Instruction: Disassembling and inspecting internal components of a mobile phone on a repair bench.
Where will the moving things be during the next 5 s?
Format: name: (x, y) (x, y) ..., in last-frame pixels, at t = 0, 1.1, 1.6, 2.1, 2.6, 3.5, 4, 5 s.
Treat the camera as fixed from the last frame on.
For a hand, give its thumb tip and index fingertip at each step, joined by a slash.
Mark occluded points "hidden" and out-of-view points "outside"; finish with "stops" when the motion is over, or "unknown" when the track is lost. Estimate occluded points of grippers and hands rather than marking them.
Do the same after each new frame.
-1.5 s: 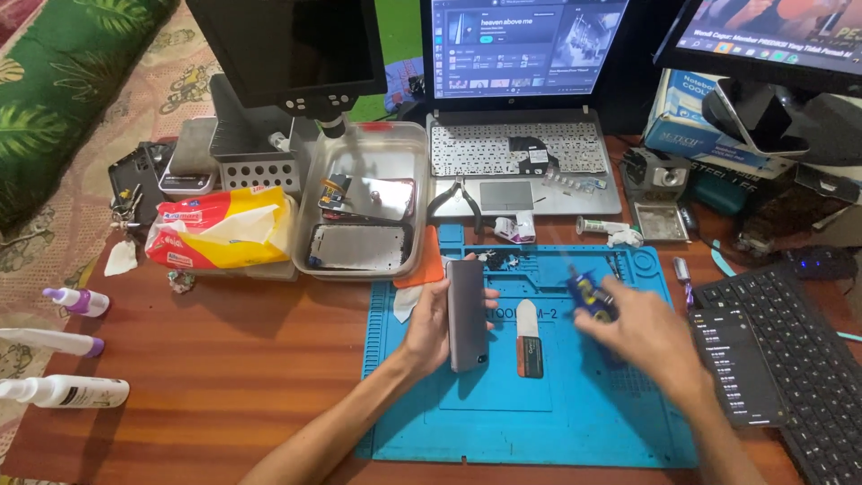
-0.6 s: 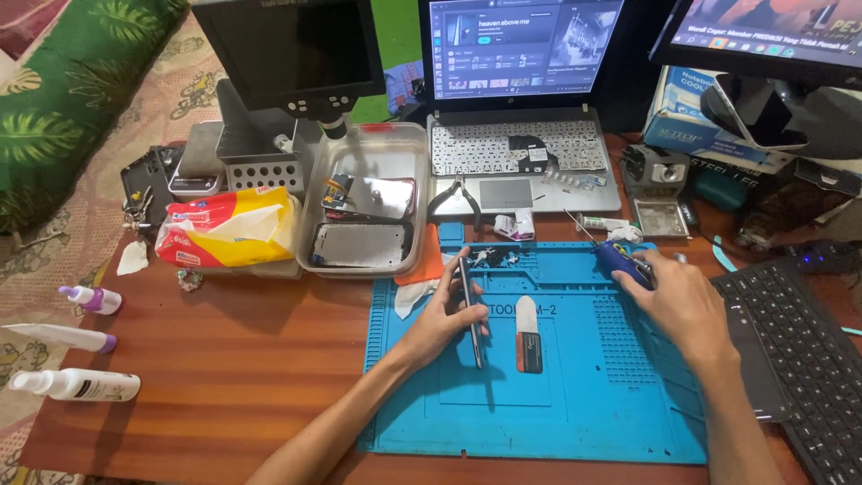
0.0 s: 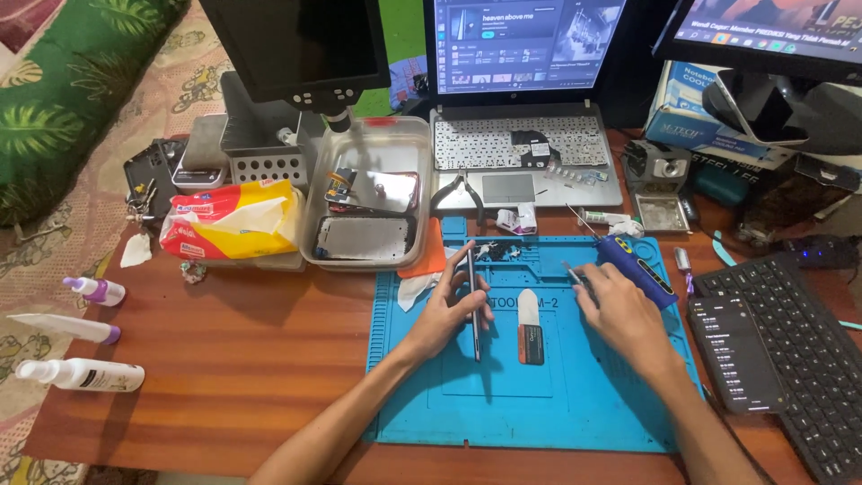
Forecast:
smartphone with black screen: (474, 304) (460, 301) (468, 306) (470, 304) (473, 305) (488, 321) (482, 322) (476, 316)
left hand: (483, 293)/(472, 240) (483, 290)/(456, 238) (497, 293)/(463, 236) (501, 294)/(464, 240) (461, 271)/(467, 247) (518, 325)/(504, 268) (507, 330)/(503, 275) (499, 322)/(481, 265)
right hand: (579, 291)/(575, 277) (484, 342)/(470, 306) (483, 348)/(474, 307) (479, 343)/(475, 317) (480, 330)/(473, 317) (520, 301)/(511, 281) (519, 302)/(507, 289) (522, 344)/(531, 298)

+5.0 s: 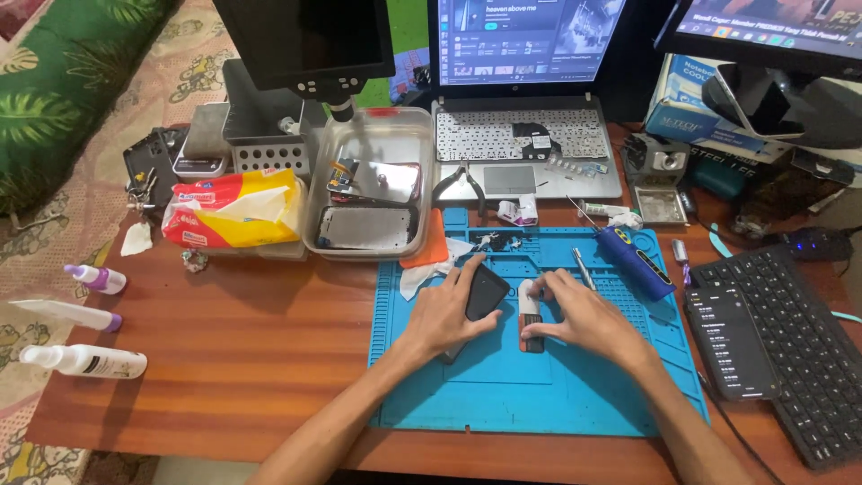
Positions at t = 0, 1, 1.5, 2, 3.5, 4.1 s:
flat metal pry blade with black and red handle: (529, 317) (541, 310) (506, 226) stops
left hand: (500, 312)/(482, 256) (499, 314)/(481, 257) (500, 312)/(470, 263) (502, 319)/(478, 259) (506, 328)/(497, 270) (511, 342)/(502, 264)
right hand: (522, 334)/(531, 289) (539, 292)/(538, 282) (562, 257)/(583, 216) (543, 276)/(529, 261) (510, 313)/(504, 309) (519, 303)/(506, 275)

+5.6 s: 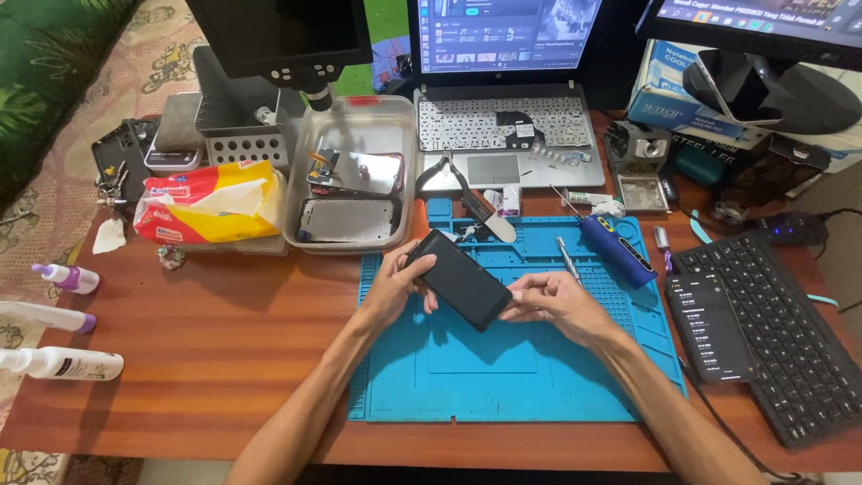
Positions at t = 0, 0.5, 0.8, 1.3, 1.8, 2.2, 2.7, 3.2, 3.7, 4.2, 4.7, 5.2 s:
left hand: (438, 257)/(442, 260) (438, 261)/(442, 261) (441, 266)/(447, 266) (446, 263)/(454, 248) (460, 271)/(446, 241) (464, 269)/(432, 245) (467, 261)/(432, 239) (457, 252)/(424, 235) (458, 253)/(425, 235) (460, 254)/(427, 235) (476, 262)/(442, 222) (454, 253)/(432, 223)
right hand: (512, 297)/(504, 295) (504, 315)/(491, 309) (500, 322)/(490, 320) (504, 313)/(487, 297) (501, 330)/(479, 289) (496, 330)/(472, 295) (495, 323)/(473, 291) (489, 313)/(473, 287) (491, 312)/(472, 290) (489, 313)/(472, 297) (490, 321)/(479, 310) (485, 316)/(474, 308)

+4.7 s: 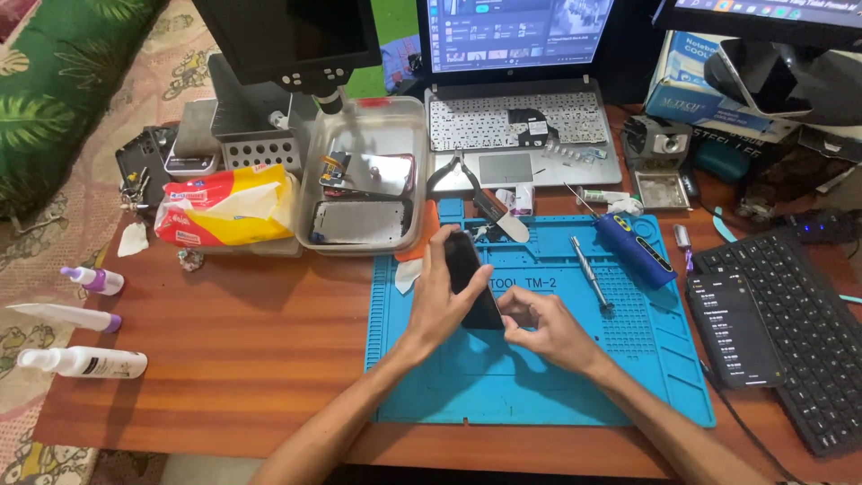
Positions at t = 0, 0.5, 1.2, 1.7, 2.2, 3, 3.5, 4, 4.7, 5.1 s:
smartphone with black screen: (471, 280) (472, 275) (501, 301) (469, 278) (477, 274) (480, 272) (473, 274) (458, 271) (489, 327) (493, 325)
gray phone back cover: hidden hidden hidden hidden (480, 274) (482, 271) (485, 273) (516, 275) (519, 264) (501, 260)
silver precision screwdriver: (591, 273) (591, 273) (591, 273) (591, 273) (591, 273) (591, 273) (591, 273) (591, 273) (584, 263) (580, 257)
left hand: (488, 265)/(454, 224) (466, 256)/(443, 225) (529, 328)/(483, 241) (489, 288)/(452, 234) (481, 280)/(449, 224) (484, 282)/(462, 221) (477, 279)/(456, 220) (462, 269)/(445, 228) (504, 356)/(504, 297) (497, 354)/(510, 303)
right hand: (503, 323)/(492, 313) (499, 318)/(487, 311) (527, 281)/(521, 249) (508, 298)/(497, 265) (483, 329)/(482, 265) (485, 326)/(485, 264) (494, 322)/(490, 261) (537, 280)/(524, 267) (549, 263)/(545, 250) (574, 261)/(584, 258)

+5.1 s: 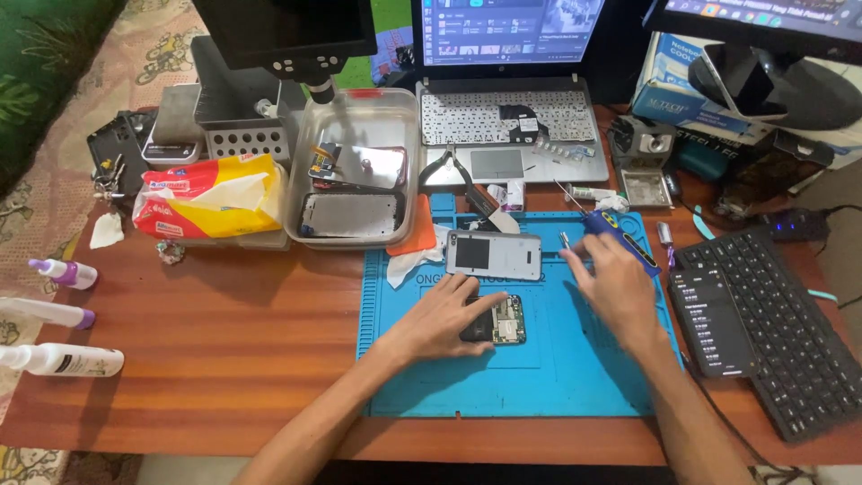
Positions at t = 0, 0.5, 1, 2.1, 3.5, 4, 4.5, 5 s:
silver precision screwdriver: (570, 252) (576, 234) (539, 266) (516, 291) (513, 295) stops
left hand: (489, 348)/(502, 297) (488, 340)/(485, 292) (481, 330)/(482, 284) (481, 332)/(483, 282) (481, 317)/(481, 258) (479, 309)/(480, 277) (483, 303)/(481, 301) (484, 310)/(483, 305)
right hand: (564, 256)/(573, 253) (582, 248)/(591, 251) (535, 276)/(543, 247) (515, 295)/(523, 278) (512, 305)/(522, 295) (511, 303)/(524, 289) (508, 304)/(518, 289) (510, 304)/(518, 291)

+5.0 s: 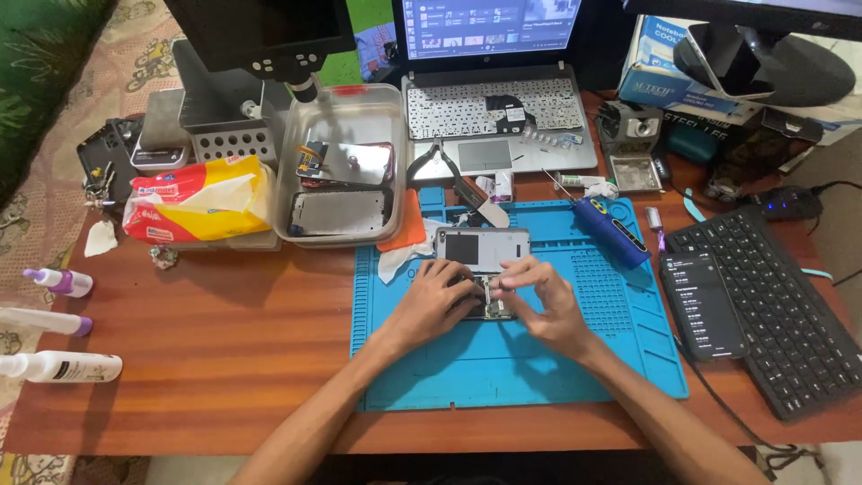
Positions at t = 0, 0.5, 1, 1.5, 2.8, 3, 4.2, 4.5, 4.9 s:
silver precision screwdriver: (496, 288) (498, 290) (494, 289) (499, 285) (511, 264) (510, 264) (502, 263) stops
left hand: (474, 301)/(472, 296) (475, 303)/(474, 296) (475, 303)/(474, 295) (477, 305)/(476, 295) (461, 275)/(466, 272) (460, 274)/(463, 270) (447, 263)/(454, 258) stops
right hand: (496, 295)/(503, 281) (496, 296)/(503, 284) (496, 295)/(502, 283) (501, 290)/(505, 271) (514, 268)/(527, 251) (513, 269)/(523, 254) (501, 268)/(509, 255) stops

